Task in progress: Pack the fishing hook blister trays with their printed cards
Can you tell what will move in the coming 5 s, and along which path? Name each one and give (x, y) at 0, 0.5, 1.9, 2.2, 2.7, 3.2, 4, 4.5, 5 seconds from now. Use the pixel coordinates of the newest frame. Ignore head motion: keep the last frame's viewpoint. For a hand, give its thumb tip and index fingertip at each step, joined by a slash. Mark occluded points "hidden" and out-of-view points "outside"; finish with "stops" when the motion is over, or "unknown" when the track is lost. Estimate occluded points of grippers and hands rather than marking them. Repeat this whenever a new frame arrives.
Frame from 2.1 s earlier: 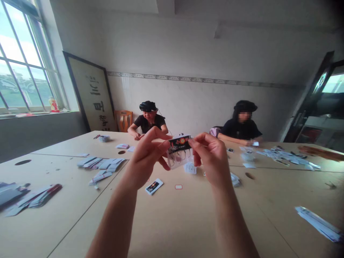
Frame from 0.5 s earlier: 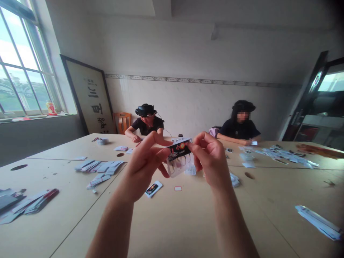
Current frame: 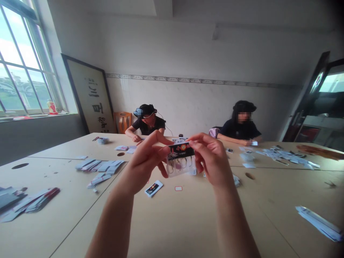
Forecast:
clear fishing hook blister tray: (181, 158) (181, 158) (178, 154) (177, 152) (176, 149) (173, 154) (169, 156) (170, 154) (173, 146)
black printed card: (181, 150) (181, 151) (177, 145) (176, 143) (173, 142) (171, 145) (168, 146) (168, 145) (173, 140)
left hand: (171, 148)/(171, 151) (173, 148)/(174, 147) (179, 157)/(167, 144) (181, 154)/(167, 142) (179, 152)/(164, 140) (178, 155)/(164, 143) (172, 157)/(162, 145) (173, 154)/(161, 143) (175, 150)/(166, 139)
right hand: (190, 139)/(187, 145) (183, 141)/(189, 147) (188, 143)/(185, 139) (187, 142)/(186, 135) (177, 150)/(180, 135) (179, 150)/(178, 146) (177, 154)/(174, 150) (175, 147)/(179, 149) (182, 137)/(182, 142)

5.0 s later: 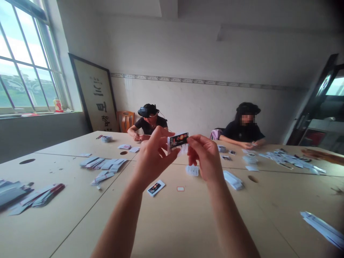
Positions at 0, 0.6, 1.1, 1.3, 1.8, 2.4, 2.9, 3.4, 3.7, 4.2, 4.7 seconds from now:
clear fishing hook blister tray: (178, 146) (178, 145) (179, 145) (180, 144) (179, 143) (182, 144) (180, 145) (179, 147) (179, 144) (181, 148) (185, 149)
black printed card: (178, 140) (178, 139) (179, 139) (179, 139) (198, 135) (192, 142) (184, 141) (187, 140) (181, 143) (182, 143) (190, 142)
left hand: (180, 150)/(171, 139) (181, 146)/(168, 138) (182, 148)/(171, 138) (183, 148)/(172, 138) (183, 147)/(171, 136) (181, 140)/(182, 143) (176, 143)/(177, 144) (180, 143)/(180, 146) (178, 142)/(179, 145) (177, 143)/(180, 143) (184, 145)/(188, 135)
right hand: (187, 137)/(187, 142) (187, 139)/(188, 142) (189, 140)/(188, 144) (189, 141)/(188, 144) (196, 137)/(202, 139) (186, 141)/(198, 147) (192, 138)/(194, 143) (185, 139)/(193, 135) (178, 142)/(196, 128) (182, 143)/(183, 146) (191, 140)/(190, 140)

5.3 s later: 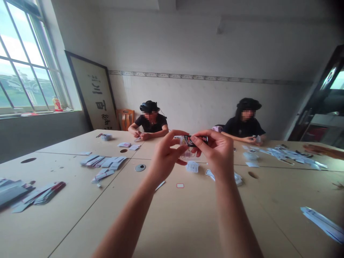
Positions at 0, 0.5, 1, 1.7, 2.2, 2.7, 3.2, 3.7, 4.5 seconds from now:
left hand: (190, 144)/(188, 136) (184, 141)/(189, 137) (185, 140)/(186, 140) (186, 143)/(186, 140) (185, 142)/(185, 139) (183, 138)/(186, 139) (185, 140)/(185, 140) (185, 139)/(185, 141) (185, 140)/(182, 142)

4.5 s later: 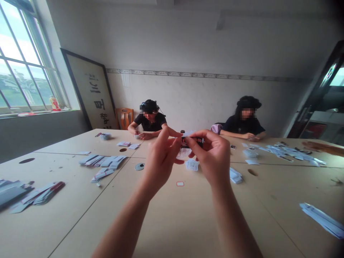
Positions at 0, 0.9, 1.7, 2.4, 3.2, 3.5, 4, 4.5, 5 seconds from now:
black printed card: (191, 143) (188, 141) (185, 139) stops
left hand: (184, 139)/(180, 140) (181, 136)/(178, 139) (177, 134)/(173, 137) (177, 134)/(173, 137) (178, 135)/(175, 139) (178, 135)/(176, 139) (179, 136)/(177, 140) (177, 136)/(176, 139) (177, 134)/(171, 138)
right hand: (186, 137)/(188, 140) (185, 137)/(195, 139) (189, 134)/(194, 138) (191, 132)/(198, 138) (191, 132)/(198, 138) (191, 132)/(199, 138) (191, 133)/(197, 138) (192, 132)/(205, 134) (195, 131)/(195, 134)

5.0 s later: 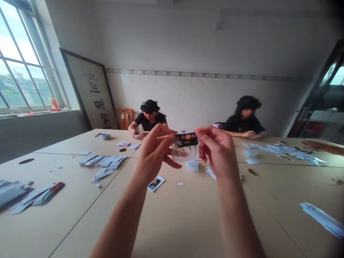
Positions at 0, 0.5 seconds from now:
left hand: (177, 134)/(172, 138) (185, 140)/(172, 137)

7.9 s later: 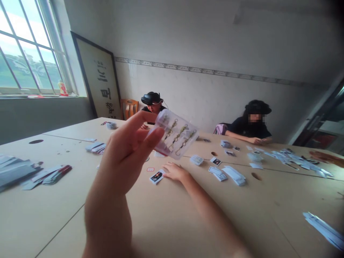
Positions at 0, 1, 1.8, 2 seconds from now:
clear fishing hook blister tray: hidden (175, 131) (185, 138) (183, 138)
black printed card: (157, 176) (161, 173) (163, 166) (162, 164)
right hand: (162, 172)/(162, 167) (162, 171)/(165, 168) (163, 160)/(164, 159) (163, 157)/(164, 156)

